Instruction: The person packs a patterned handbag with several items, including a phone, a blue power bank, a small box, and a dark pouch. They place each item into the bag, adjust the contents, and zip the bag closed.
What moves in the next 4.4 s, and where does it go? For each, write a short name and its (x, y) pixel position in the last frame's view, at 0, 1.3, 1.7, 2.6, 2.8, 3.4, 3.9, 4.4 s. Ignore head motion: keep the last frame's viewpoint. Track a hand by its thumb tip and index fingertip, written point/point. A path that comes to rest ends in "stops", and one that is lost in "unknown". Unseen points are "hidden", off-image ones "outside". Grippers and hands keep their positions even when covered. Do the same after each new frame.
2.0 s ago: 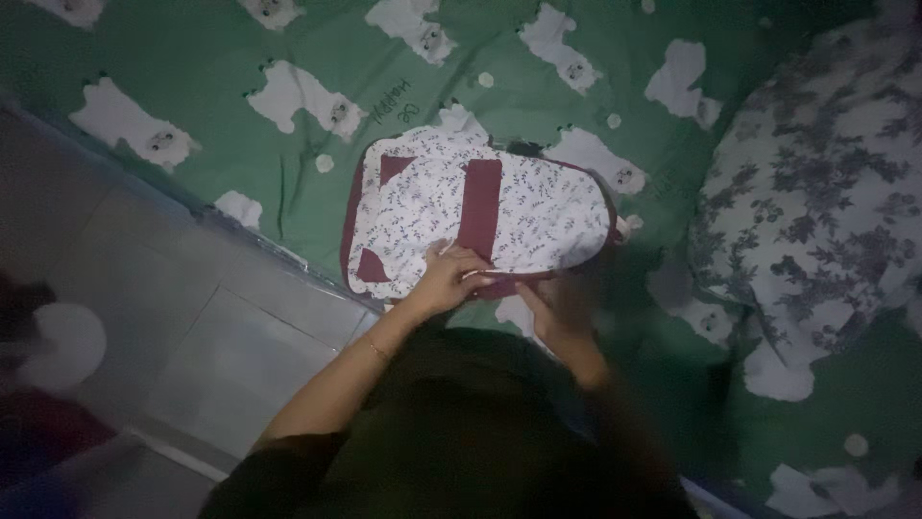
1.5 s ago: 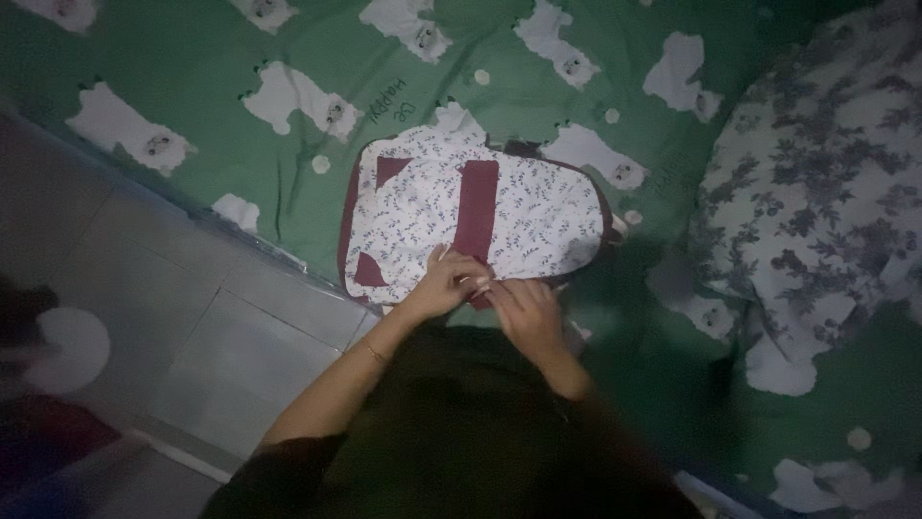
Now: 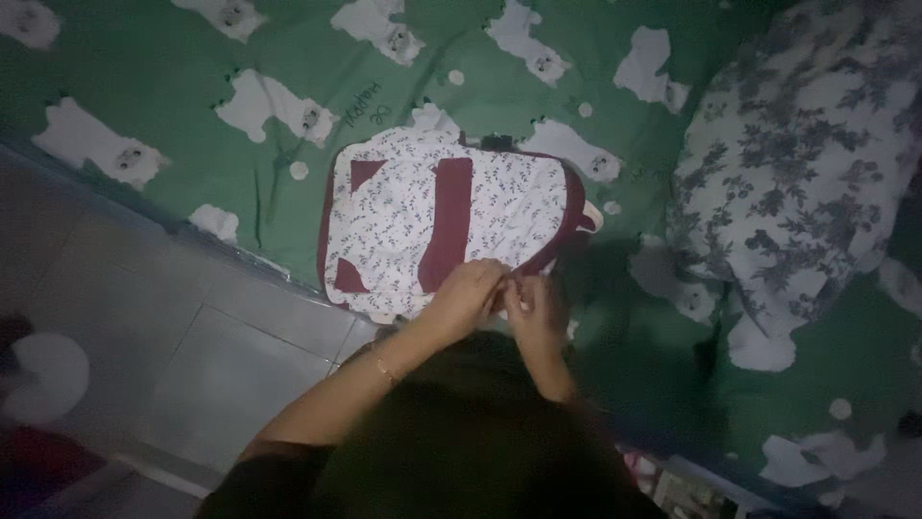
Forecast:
white floral backpack with maroon trim: (449, 226) (444, 232) (441, 238) (436, 242) stops
left hand: (499, 295)/(501, 282) (511, 301)/(509, 302) (487, 332)/(488, 328) (492, 294)/(495, 288) (494, 311)/(495, 309) (446, 267)/(439, 223) (477, 288)/(483, 275) (433, 251)/(431, 259)
right hand: (510, 287)/(523, 282) (528, 287)/(535, 277) (548, 255)/(553, 243) (518, 256)/(523, 251) (530, 233)/(532, 232) (501, 230)/(503, 222) (485, 230)/(480, 218) (475, 232)/(473, 218)

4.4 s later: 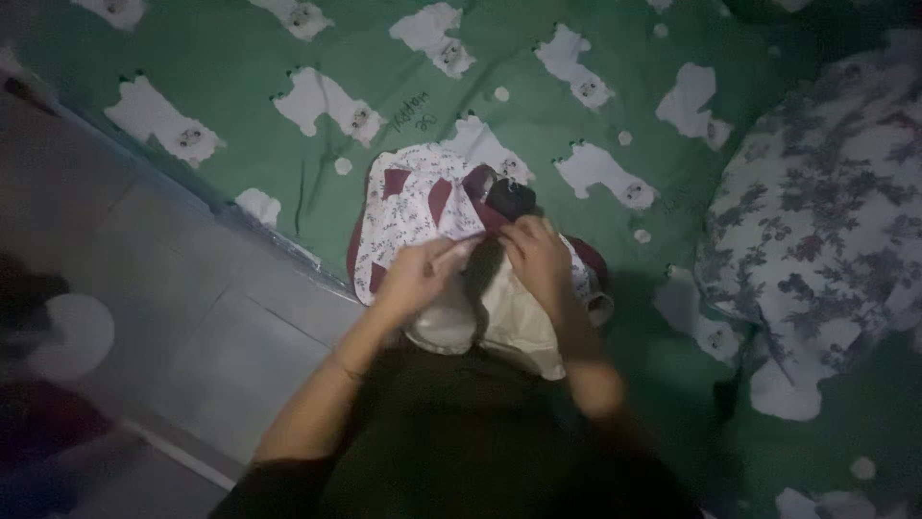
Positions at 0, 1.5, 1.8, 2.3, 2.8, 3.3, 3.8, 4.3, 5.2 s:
white floral backpack with maroon trim: (468, 252) (462, 225) (463, 227) (458, 228) (462, 222) (462, 228) (461, 228) (424, 201) (425, 204)
blue power bank with white loop: hidden (461, 256) (461, 256) (463, 274) (593, 310) (594, 307) (594, 307) (594, 307) (502, 256)
left hand: (466, 253)/(462, 261) (422, 257)/(409, 253) (438, 255)/(419, 231) (411, 272)/(404, 256) (411, 257)/(409, 241) (403, 271)/(398, 258) (422, 272)/(413, 260) (369, 248)/(357, 241) (386, 264)/(376, 253)
right hand: (506, 241)/(506, 227) (459, 301)/(453, 280) (467, 300)/(457, 290) (457, 276)/(462, 259) (590, 304)/(597, 296) (485, 262)/(480, 254) (451, 249)/(445, 245) (407, 208)/(409, 190) (489, 273)/(504, 247)

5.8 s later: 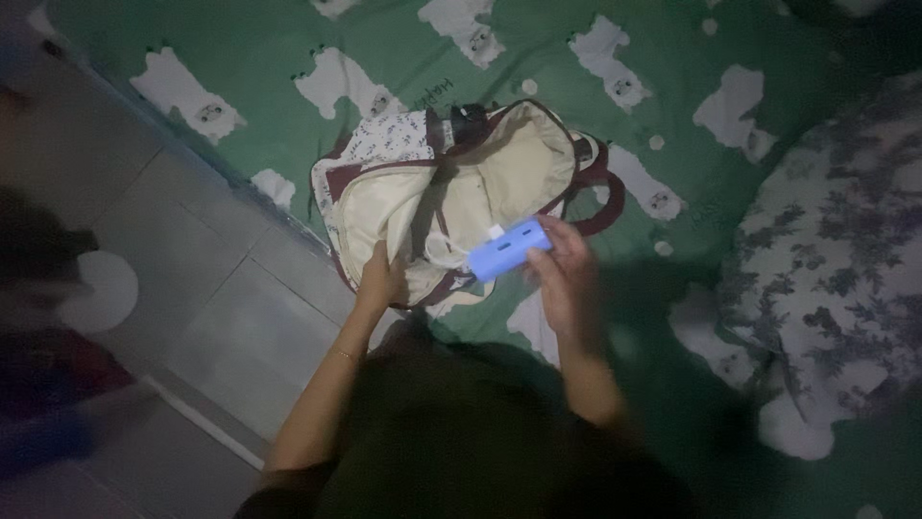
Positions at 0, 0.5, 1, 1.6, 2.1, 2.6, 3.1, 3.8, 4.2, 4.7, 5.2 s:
blue power bank with white loop: (509, 249) (516, 241) (501, 267) (539, 294) (533, 295) (556, 280) (527, 275) (504, 290) (503, 293) (496, 274) (511, 278)
left hand: (398, 256)/(388, 248) (400, 256)/(390, 246) (400, 257)/(390, 245) (395, 257)/(387, 245) (394, 258)/(386, 246) (397, 261)/(388, 247) (424, 244)/(410, 218) (494, 295)/(490, 272) (497, 298)/(492, 275) (478, 278)/(484, 256) (458, 268)/(442, 237)
right hand: (533, 247)/(533, 217) (547, 249)/(547, 206) (506, 285)/(529, 260) (534, 306)/(555, 297) (536, 309)/(551, 302) (563, 293)/(577, 277) (554, 277)/(550, 265) (526, 275)/(525, 279) (525, 274)/(522, 279) (519, 289)/(517, 258) (527, 296)/(531, 253)

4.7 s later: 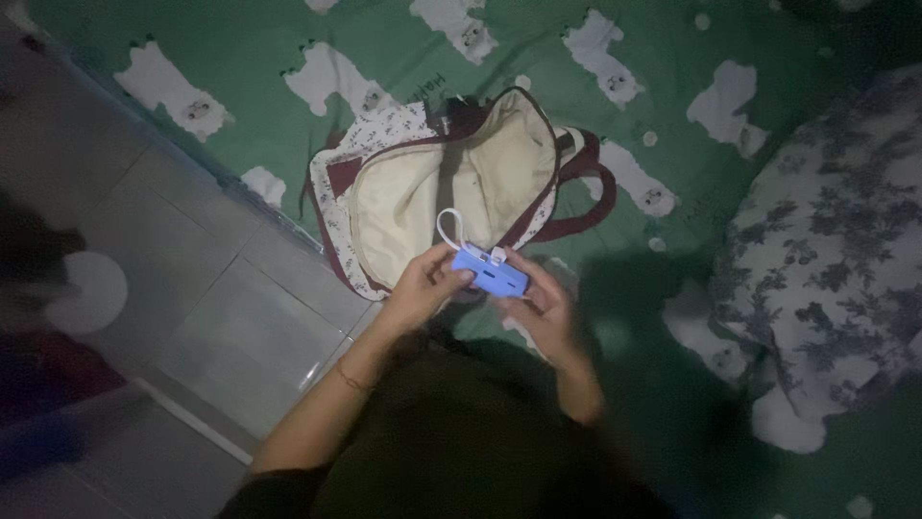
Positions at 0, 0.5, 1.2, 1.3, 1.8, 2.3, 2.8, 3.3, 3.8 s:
blue power bank with white loop: (490, 272) (505, 276) (577, 283) (581, 298) stops
pink long wallet: hidden hidden hidden hidden hidden (450, 215) (493, 215) (514, 215) (497, 246)
left hand: (472, 276)/(478, 254) (452, 266)/(435, 235) (419, 263)/(395, 211) (419, 265)/(403, 211) (412, 265)/(401, 215) (413, 263)/(401, 211) (429, 263)/(415, 224) (425, 244)/(442, 219) (458, 282)/(470, 232)
right hand: (513, 287)/(511, 256) (521, 294)/(524, 251) (599, 269)/(594, 265) (601, 279)/(598, 276) (460, 223)/(454, 213) (458, 194)/(463, 201) (540, 192)/(542, 174) (517, 281)/(516, 276) (495, 305)/(518, 273)

